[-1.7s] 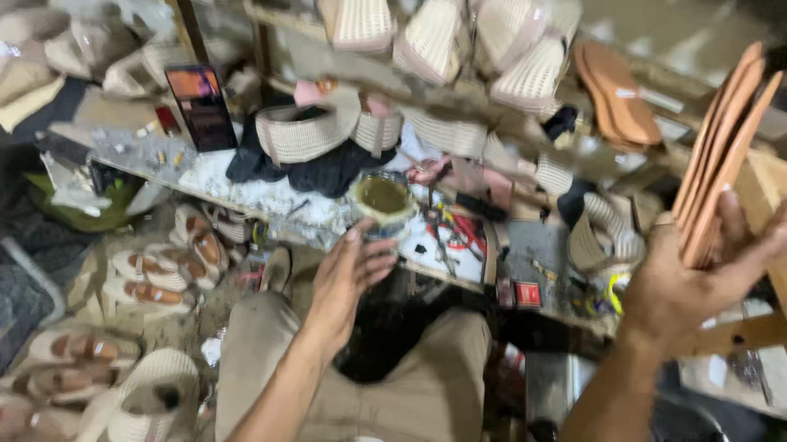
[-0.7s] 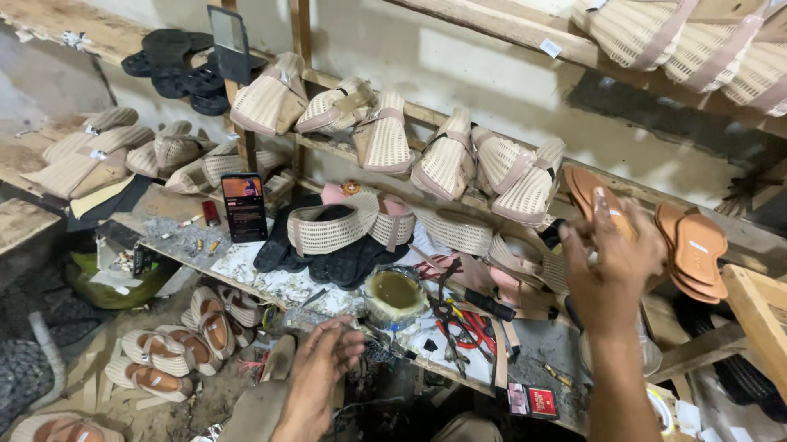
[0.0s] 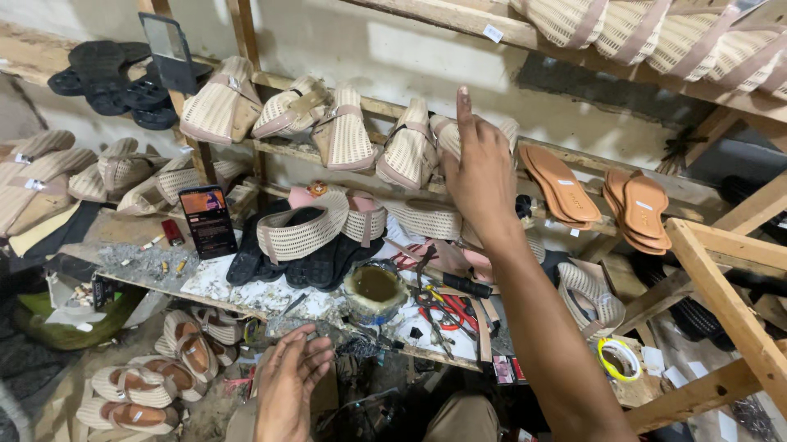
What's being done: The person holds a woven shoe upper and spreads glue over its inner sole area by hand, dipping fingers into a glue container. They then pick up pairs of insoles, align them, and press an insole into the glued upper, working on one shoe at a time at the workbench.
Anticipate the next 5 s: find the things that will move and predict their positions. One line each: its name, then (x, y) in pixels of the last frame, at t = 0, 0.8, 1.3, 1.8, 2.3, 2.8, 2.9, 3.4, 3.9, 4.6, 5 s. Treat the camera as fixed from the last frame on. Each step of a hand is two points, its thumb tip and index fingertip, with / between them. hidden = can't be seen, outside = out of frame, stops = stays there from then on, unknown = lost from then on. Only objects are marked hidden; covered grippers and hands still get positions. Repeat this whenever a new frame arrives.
cream woven shoe upper on a last: (568, 18) outside outside (321, 293) (391, 345) (303, 359) (294, 363) (308, 366) (316, 362) (329, 374) (331, 379)
left hand: (298, 337)/(309, 328) (293, 333)/(305, 323) (300, 332)/(313, 318) (262, 288)/(340, 255) (367, 355)/(357, 316) (263, 354)/(285, 331) (249, 351)/(286, 328) (288, 350)/(307, 328) (298, 343)/(314, 320) (320, 345)/(331, 329) (326, 345)/(336, 330)
right hand: (447, 156)/(467, 93) outside (543, 43)/outside (427, 349)/(457, 280) (414, 281)/(426, 240) (383, 302)/(382, 264) (376, 311)/(379, 273) (382, 304)/(384, 290) (414, 289)/(396, 300) (393, 334)/(359, 305) (397, 332)/(366, 327)

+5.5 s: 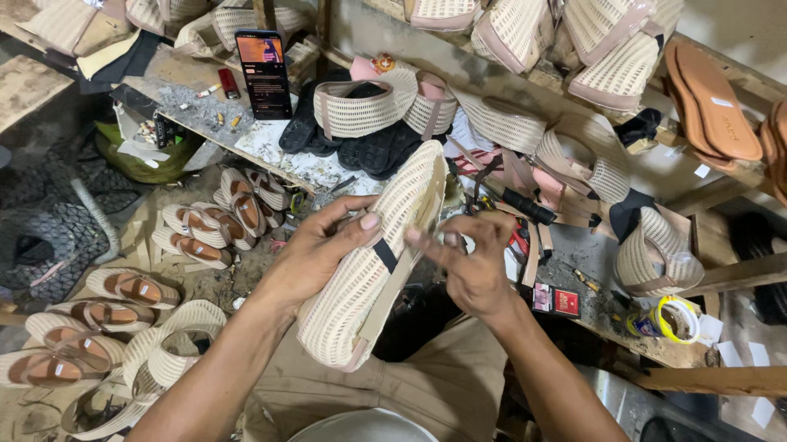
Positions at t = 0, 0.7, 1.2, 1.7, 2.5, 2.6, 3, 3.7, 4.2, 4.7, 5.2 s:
cream woven shoe upper on a last: (375, 257) (376, 274) (357, 232) (365, 231) (369, 216) (369, 218) (375, 253) (363, 224) (374, 225) (374, 230) (322, 221)
left hand: (375, 222)/(385, 208) (375, 236)/(389, 225) (329, 211)/(351, 205) (355, 226)/(350, 193) (378, 227)/(349, 179) (375, 227)/(350, 181) (358, 232)/(376, 215) (348, 213)/(346, 195) (366, 215)/(360, 191) (362, 211)/(360, 193) (328, 260)/(328, 245)
right hand: (442, 246)/(407, 240) (455, 241)/(415, 230) (430, 222)/(423, 194) (448, 200)/(438, 195) (438, 276)/(404, 253) (430, 275)/(399, 260) (447, 222)/(407, 197) (442, 204)/(433, 206) (427, 275)/(395, 259) (399, 293)/(376, 283) (354, 245)/(365, 184)

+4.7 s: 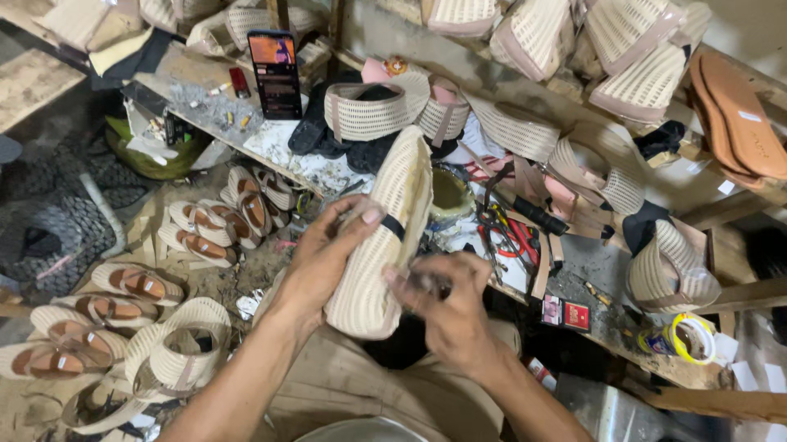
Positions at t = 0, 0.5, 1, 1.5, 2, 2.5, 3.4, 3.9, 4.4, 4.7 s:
cream woven shoe upper on a last: (384, 236) (331, 225) (322, 228) (374, 223) (396, 228) (391, 226) (383, 228) (379, 228) (361, 239) (374, 252)
left hand: (372, 217)/(370, 198) (335, 264)/(335, 249) (314, 262)/(299, 224) (374, 259)/(362, 205) (397, 266)/(391, 216) (392, 262)/(388, 210) (383, 263)/(376, 207) (376, 264)/(373, 208) (323, 173)/(350, 177) (359, 184)/(379, 193)
right hand: (408, 301)/(385, 292) (363, 252)/(378, 190) (441, 204)/(452, 190) (456, 237)/(435, 219) (450, 269)/(433, 211) (452, 282)/(422, 257) (440, 268)/(419, 283) (441, 258)/(407, 227) (432, 204)/(445, 185) (460, 197)/(445, 193)

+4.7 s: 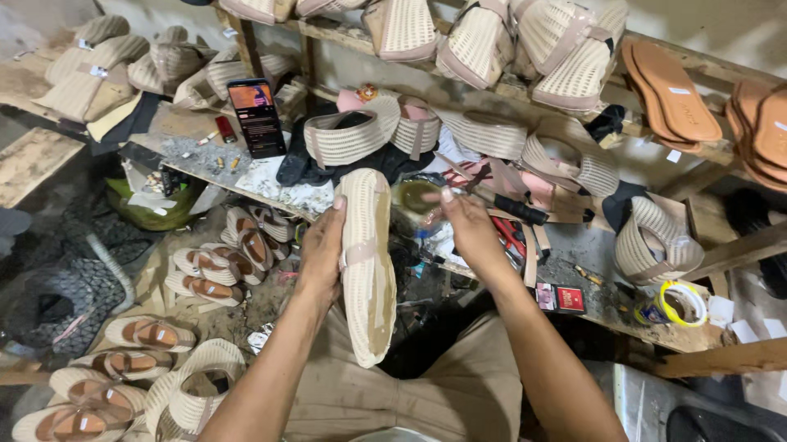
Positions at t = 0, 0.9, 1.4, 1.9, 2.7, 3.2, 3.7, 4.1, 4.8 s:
cream woven shoe upper on a last: (365, 264) (380, 271) (377, 283) (371, 267) (374, 263) (374, 255) (370, 273) (369, 263) (363, 241)
left hand: (341, 203)/(363, 209) (365, 203)/(382, 209) (369, 210)/(390, 223) (337, 226)/(375, 236) (355, 222)/(364, 202) (355, 220)/(350, 194) (353, 223)/(376, 212) (347, 215)/(387, 218) (349, 220)/(339, 202)
right hand: (436, 202)/(423, 200) (439, 230)/(401, 214) (435, 238)/(400, 228) (424, 227)/(421, 197) (436, 234)/(407, 212) (430, 255)/(391, 242) (443, 230)/(405, 207) (413, 262)/(373, 255) (414, 248)/(401, 228)

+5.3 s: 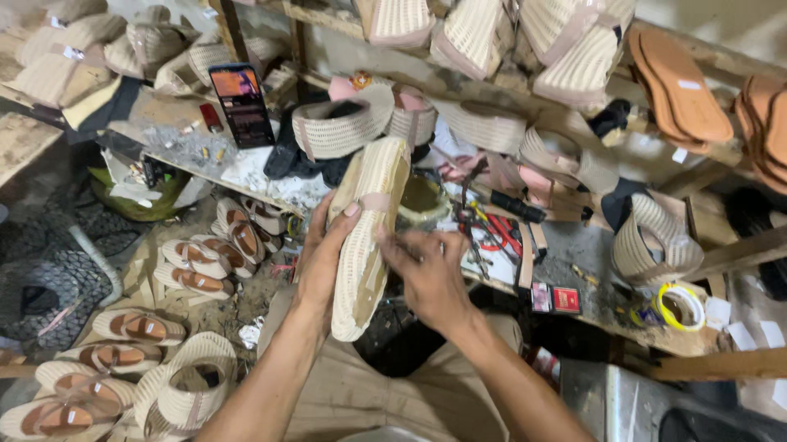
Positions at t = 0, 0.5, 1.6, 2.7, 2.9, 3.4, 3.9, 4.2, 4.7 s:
cream woven shoe upper on a last: (368, 236) (370, 239) (352, 234) (367, 229) (364, 228) (357, 225) (344, 222) (325, 242) (341, 228)
left hand: (349, 211)/(342, 190) (352, 212)/(346, 189) (329, 204)/(349, 199) (344, 196)/(350, 186) (340, 195)/(356, 190) (328, 193)/(365, 182) (366, 262)/(339, 220) (332, 258)/(316, 223) (368, 258)/(317, 199)
right hand: (412, 260)/(375, 241) (398, 271)/(370, 257) (423, 212)/(412, 203) (409, 257)/(371, 237) (406, 254)/(364, 244) (372, 290)/(353, 268) (341, 212)/(368, 127) (414, 205)/(421, 174) (417, 207)/(423, 190)

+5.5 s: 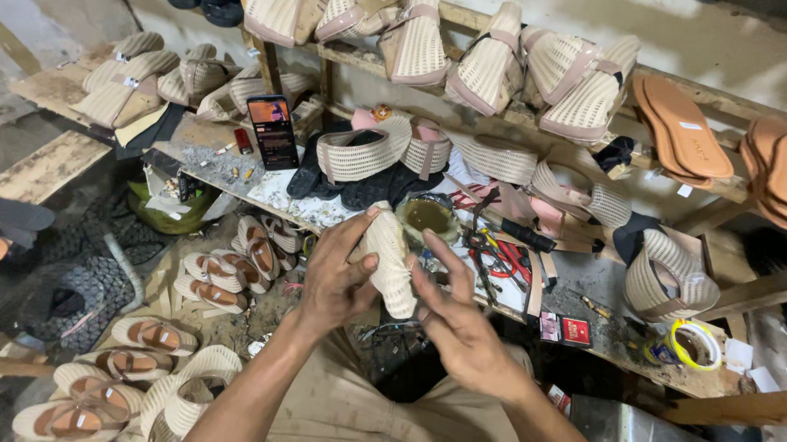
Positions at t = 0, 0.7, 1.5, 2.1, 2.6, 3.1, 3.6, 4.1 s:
cream woven shoe upper on a last: (387, 260) (389, 264) (385, 260) (379, 251) (374, 245) (379, 242) (396, 252) (405, 271)
left hand: (382, 269)/(376, 255) (373, 272)/(381, 261) (375, 271)/(375, 249) (371, 273)/(361, 237) (390, 280)/(351, 220) (398, 278)/(356, 206) (413, 289)/(382, 212) (409, 297)/(390, 214)
right hand: (426, 314)/(409, 258) (432, 299)/(412, 256) (445, 281)/(412, 277) (431, 285)/(403, 270) (427, 236)/(434, 221) (449, 232)/(436, 228) (432, 265)/(409, 212) (447, 239)/(414, 212)

